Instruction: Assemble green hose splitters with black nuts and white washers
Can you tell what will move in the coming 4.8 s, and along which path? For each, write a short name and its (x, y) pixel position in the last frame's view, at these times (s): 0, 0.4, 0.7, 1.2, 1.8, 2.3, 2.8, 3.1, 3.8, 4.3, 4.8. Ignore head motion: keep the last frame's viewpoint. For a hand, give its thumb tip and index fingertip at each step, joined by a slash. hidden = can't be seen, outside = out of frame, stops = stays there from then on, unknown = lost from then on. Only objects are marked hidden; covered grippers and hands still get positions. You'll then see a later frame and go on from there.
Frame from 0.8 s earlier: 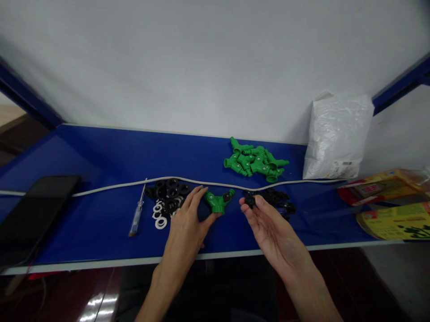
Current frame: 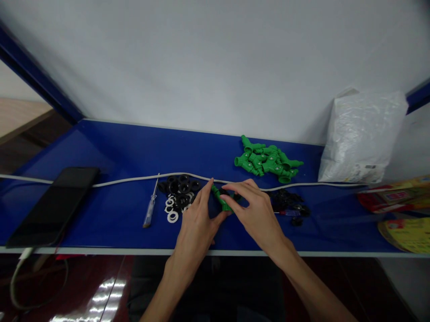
right hand: (225, 194)/(218, 190) (221, 196)/(213, 194) (222, 193)/(216, 196) (280, 208)/(274, 203) (266, 195)/(262, 198) (268, 197)/(262, 196) (270, 196)/(262, 197) (242, 189)/(240, 193) (219, 192)/(220, 196) stops

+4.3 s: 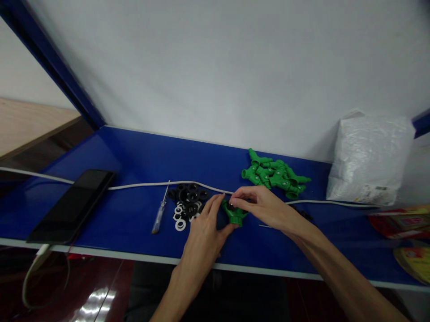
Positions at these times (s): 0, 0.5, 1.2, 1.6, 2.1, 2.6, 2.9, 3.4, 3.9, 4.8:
screwdriver with red and blue handle: (267, 226) (267, 226) (267, 226) (267, 226) (290, 229) (290, 220) (266, 203) (265, 203) (260, 200) (252, 194)
right hand: (230, 202)/(229, 207) (229, 201)/(229, 206) (236, 202)/(237, 196) (268, 228)/(261, 209) (299, 236)/(286, 225) (291, 227)/(280, 216) (270, 205)/(257, 199) (269, 206)/(255, 202) (243, 193)/(234, 194) (249, 187)/(230, 184)

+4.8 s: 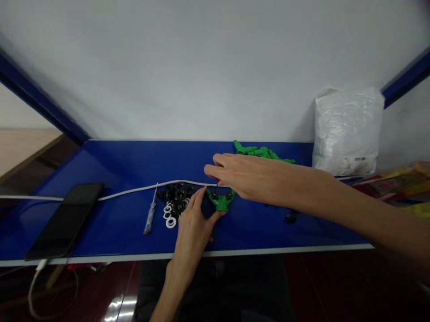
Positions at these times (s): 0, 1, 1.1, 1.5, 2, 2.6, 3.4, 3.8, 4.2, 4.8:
green Y-shaped hose splitter: (222, 202) (228, 208) (227, 209) (223, 206) (223, 205) stops
screwdriver with red and blue handle: (220, 184) (229, 183) (232, 183) (229, 179) (227, 182) (223, 184) (219, 181) (218, 184) (222, 183) (223, 183)
right hand: (225, 178)/(208, 179) (234, 180)/(229, 186) (238, 179)/(231, 185) (236, 177)/(228, 185) (236, 183)/(225, 185) (232, 188)/(219, 186) (224, 182)/(214, 181) (221, 185)/(216, 187) (228, 186)/(217, 184) (230, 184)/(217, 185)

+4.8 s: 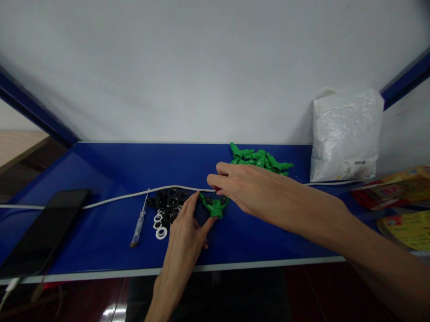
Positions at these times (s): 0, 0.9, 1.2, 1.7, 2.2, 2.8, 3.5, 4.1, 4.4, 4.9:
right hand: (225, 190)/(210, 191) (226, 192)/(206, 191) (218, 191)/(211, 192) (223, 192)/(210, 195) (216, 187)/(216, 193) (216, 191)/(220, 194) (215, 189)/(214, 191) (217, 193)/(204, 192) (217, 191)/(214, 198) (216, 190)/(209, 192)

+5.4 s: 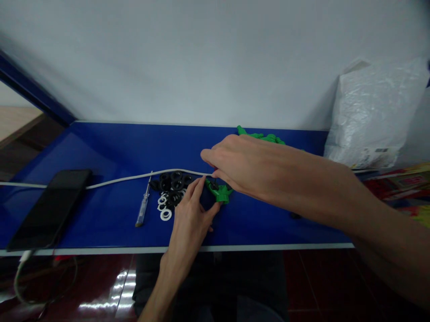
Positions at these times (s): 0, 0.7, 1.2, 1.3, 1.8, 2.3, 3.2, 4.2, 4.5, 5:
green Y-shaped hose splitter: (222, 193) (222, 193) (222, 194) (222, 195) (222, 193) (223, 193) (223, 195) (223, 195) (224, 196) (230, 200)
small black valve knob: (214, 186) (215, 186) (215, 187) (215, 187) (215, 187) (215, 186) (215, 188) (216, 188) (217, 189) (223, 192)
screwdriver with red and blue handle: (217, 171) (215, 170) (215, 175) (215, 177) (224, 175) (277, 211) (301, 223) (292, 207) stops
left hand: (216, 201)/(209, 180) (216, 202)/(210, 178) (216, 201)/(210, 178) (215, 201)/(209, 179) (216, 201)/(209, 178) (216, 201)/(207, 178) (220, 201)/(209, 179) (218, 202)/(206, 176) (218, 203)/(207, 177) (221, 213)/(215, 177)
right hand: (225, 178)/(222, 185) (223, 179)/(215, 181) (223, 178)/(223, 181) (222, 176)/(221, 178) (220, 170)/(231, 173) (270, 210)/(269, 212) (299, 226)/(298, 223) (303, 219)/(284, 213) (283, 221)/(276, 217) (228, 200)/(225, 191)

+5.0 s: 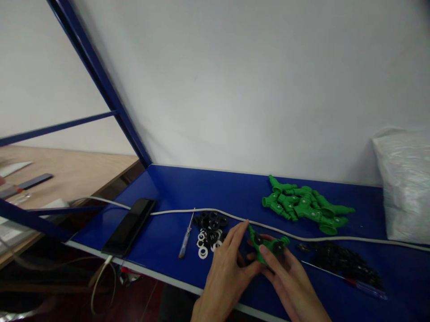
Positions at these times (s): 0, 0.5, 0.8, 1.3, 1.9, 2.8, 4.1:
left hand: (257, 264)/(251, 222) (203, 239)/(205, 228) (214, 234)/(214, 222) (208, 236)/(207, 229) (250, 219)/(247, 218) (266, 215)/(266, 229) (265, 218)/(262, 229)
right hand: (264, 248)/(260, 239) (267, 245)/(268, 239) (267, 246)/(267, 240) (265, 247)/(266, 240) (264, 251)/(267, 236) (263, 248)/(269, 233) (260, 221)/(253, 232)

